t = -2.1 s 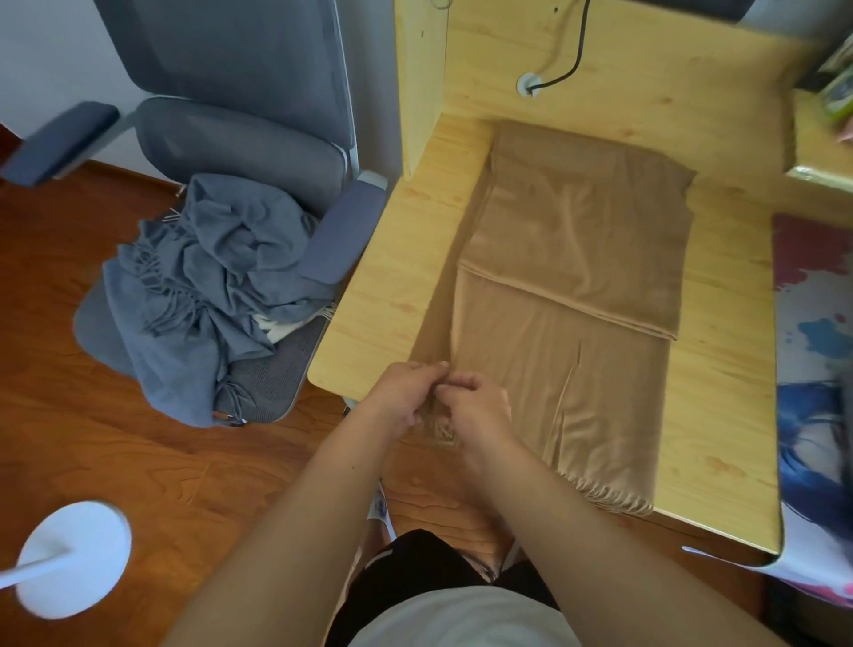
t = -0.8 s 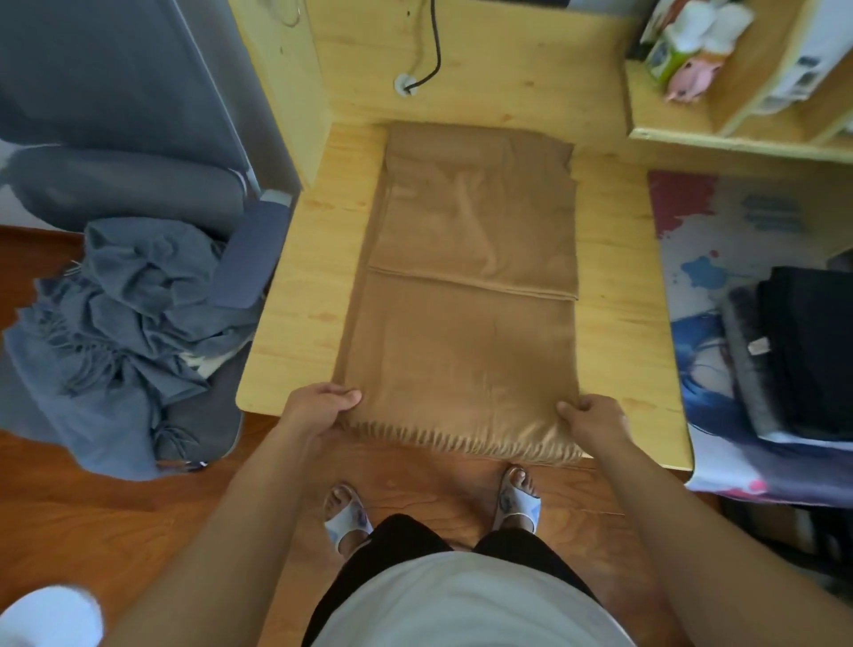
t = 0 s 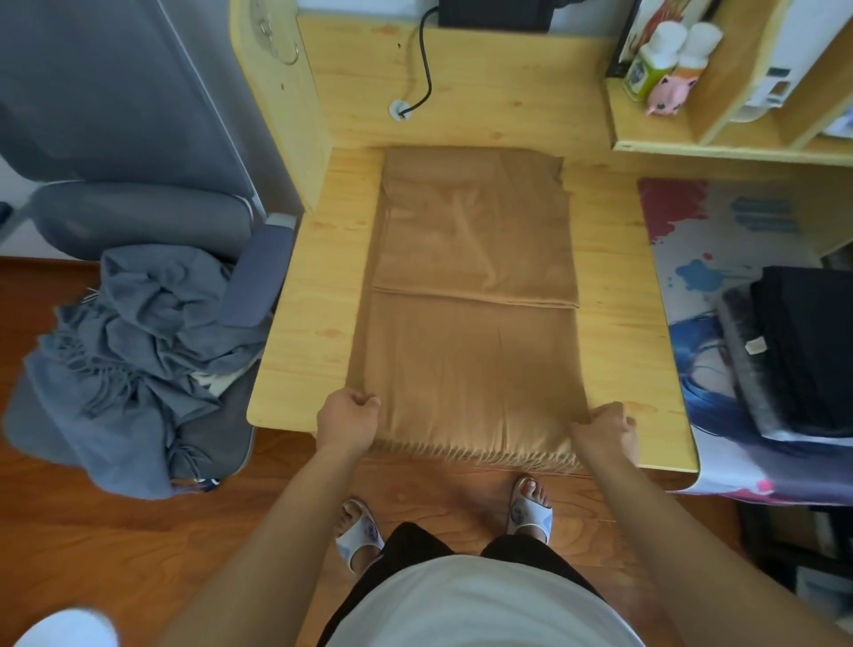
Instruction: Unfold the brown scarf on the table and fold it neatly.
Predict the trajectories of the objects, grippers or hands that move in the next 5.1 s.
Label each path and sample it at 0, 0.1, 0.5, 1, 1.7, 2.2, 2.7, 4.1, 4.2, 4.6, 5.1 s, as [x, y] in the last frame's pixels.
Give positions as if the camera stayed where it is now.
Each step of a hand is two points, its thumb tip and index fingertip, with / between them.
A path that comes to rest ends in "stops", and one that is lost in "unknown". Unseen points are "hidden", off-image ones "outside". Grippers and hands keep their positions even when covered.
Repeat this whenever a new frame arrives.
brown fringed scarf: [472, 300] [472, 300] [470, 298] [461, 299] [465, 303] [474, 304] [474, 307] [475, 328] [475, 330] [482, 288] [490, 260]
left hand: [375, 395]/[371, 411] [388, 392]/[382, 402] [374, 402]/[381, 408] [368, 398]/[362, 405] [373, 391]/[375, 408] [363, 397]/[359, 402] [350, 403]/[361, 410] [366, 431]/[369, 429] [368, 433]/[367, 437] [356, 319]/[362, 303] [332, 194]/[364, 198]
right hand: [579, 428]/[591, 419] [545, 407]/[550, 396] [398, 380]/[405, 385] [405, 376]/[403, 382] [405, 417]/[392, 414] [558, 416]/[576, 411] [565, 418]/[557, 415] [570, 445]/[568, 444] [573, 440]/[574, 443] [602, 339]/[592, 346] [659, 217]/[637, 212]

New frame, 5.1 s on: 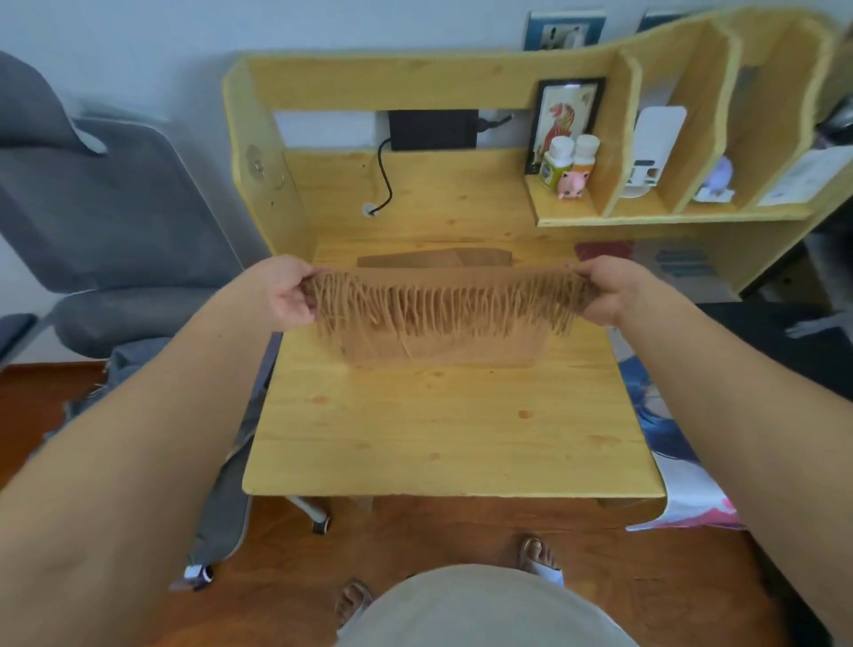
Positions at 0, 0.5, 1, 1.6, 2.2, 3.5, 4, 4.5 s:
brown fringed scarf: [443, 320] [440, 315] [441, 385] [443, 376] [435, 369] [439, 367] [426, 366] [417, 377]
left hand: [311, 281]/[337, 282] [327, 303]/[329, 305] [335, 504]/[350, 518] [353, 398]/[346, 399] [358, 393]/[351, 399] [364, 348]/[354, 357] [360, 349]/[364, 359] [353, 367]/[349, 381]
right hand: [571, 274]/[554, 272] [575, 318]/[563, 313] [563, 489]/[542, 493] [510, 375]/[505, 367] [457, 313]/[460, 305] [474, 316]/[475, 311] [369, 335]/[361, 342] [358, 338]/[361, 338]

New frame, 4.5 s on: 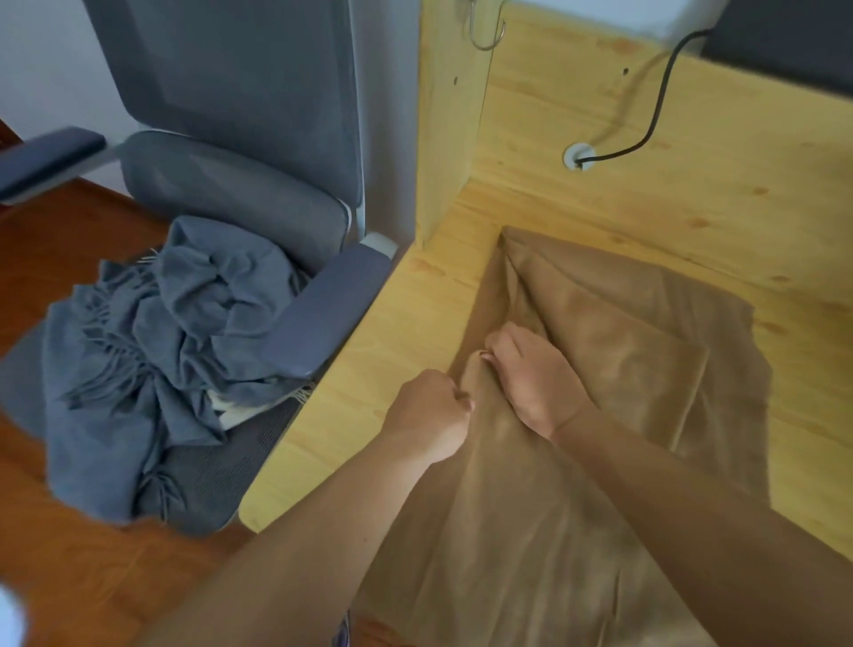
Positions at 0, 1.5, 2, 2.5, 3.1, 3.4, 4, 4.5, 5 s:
brown fringed scarf: [566, 467] [576, 466] [574, 464] [576, 466] [576, 465] [586, 478] [567, 462] [567, 460] [570, 442]
left hand: [465, 395]/[455, 420] [456, 384]/[450, 382] [471, 370]/[447, 377] [460, 378]/[444, 373] [446, 373]/[444, 380] [448, 383]/[450, 391] [511, 293]/[474, 294] [501, 305]/[487, 296] [507, 275]/[502, 259]
right hand: [491, 351]/[491, 350] [737, 497]/[719, 493] [723, 499]/[704, 489] [723, 502]/[708, 487] [731, 503]/[712, 488] [748, 495]/[725, 486] [727, 394]/[711, 402] [717, 394]/[709, 398] [736, 346]/[720, 350]

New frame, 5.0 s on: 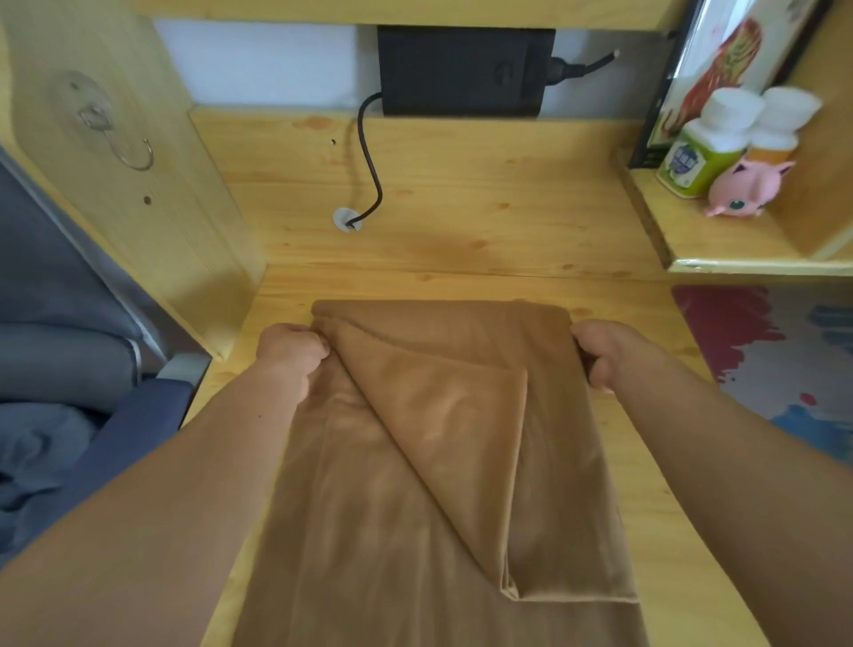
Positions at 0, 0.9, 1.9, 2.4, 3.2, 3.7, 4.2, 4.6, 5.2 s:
brown fringed scarf: [443, 500] [443, 486] [439, 577] [443, 558] [447, 552] [460, 472] [471, 548] [460, 528] [463, 542]
left hand: [327, 352]/[316, 337] [311, 320]/[319, 307] [222, 504]/[275, 511] [298, 525]/[299, 511] [298, 538]/[296, 561] [338, 399]/[330, 402] [210, 349]/[225, 335] outside outside
right hand: [554, 340]/[544, 349] [571, 319]/[566, 318] [350, 485]/[341, 434] [612, 550]/[605, 560] [608, 539]/[613, 546] [579, 385]/[587, 390] [730, 307]/[696, 303] [668, 643]/[651, 631] outside

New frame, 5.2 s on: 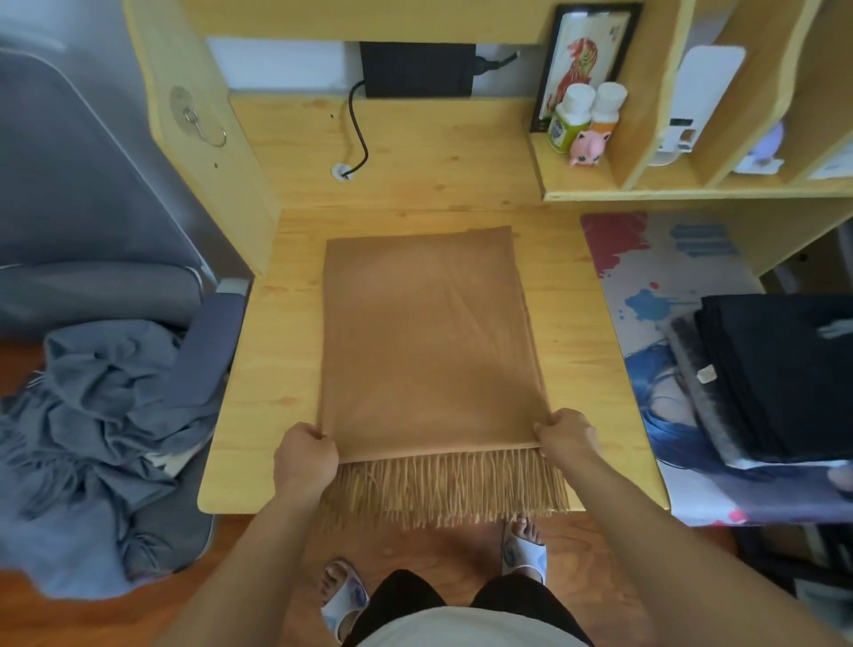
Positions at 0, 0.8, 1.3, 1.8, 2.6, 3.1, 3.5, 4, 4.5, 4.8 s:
brown fringed scarf: [429, 367] [432, 394] [408, 269] [408, 182] [427, 428] [428, 410] [432, 374] [428, 352] [427, 340] [424, 354]
left hand: [319, 437]/[320, 437] [353, 471]/[355, 476] [181, 83]/[224, 71] outside [325, 540]/[331, 549] [400, 373]/[390, 341] [403, 323]/[387, 294] [372, 272]/[364, 241] [332, 269]/[338, 258] [329, 361]/[342, 340]
right hand: [540, 423]/[547, 428] [541, 453]/[541, 447] [666, 31]/outside outside [551, 540]/[532, 549] [458, 376]/[464, 342] [459, 299]/[469, 253] [468, 264]/[476, 237] [512, 248]/[507, 234] [516, 342]/[502, 326]

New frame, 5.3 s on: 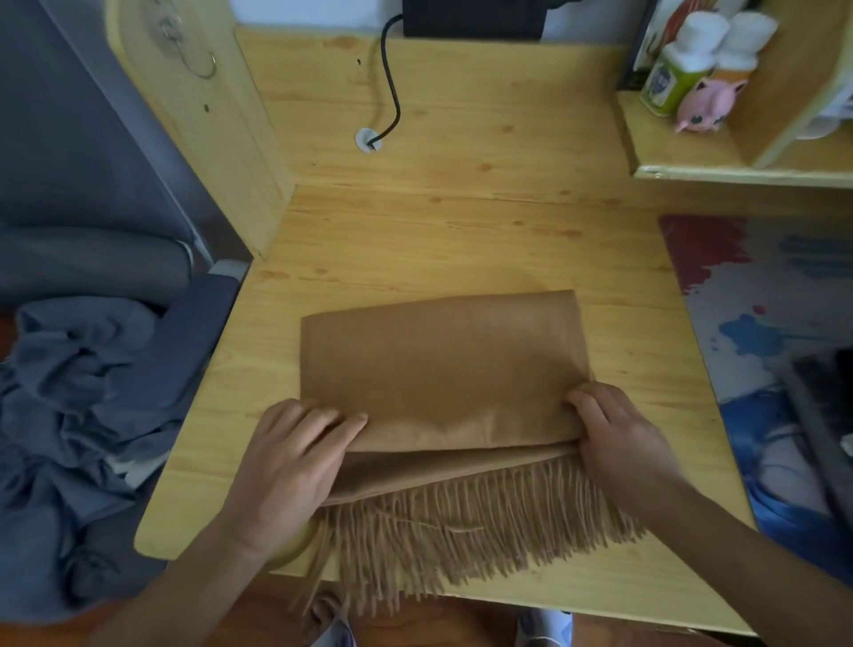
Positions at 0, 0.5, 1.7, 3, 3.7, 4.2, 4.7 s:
left hand: [334, 433]/[352, 417] [380, 492]/[372, 429] [355, 462]/[357, 454] [475, 361]/[466, 316] [431, 380]/[429, 339] [441, 539]/[433, 470] [513, 463]/[487, 446]
right hand: [593, 449]/[574, 405] [613, 426]/[579, 374] [600, 401]/[604, 407] [500, 362]/[509, 321] [526, 277]/[541, 275] [571, 407]/[585, 416] [562, 418]/[541, 409]

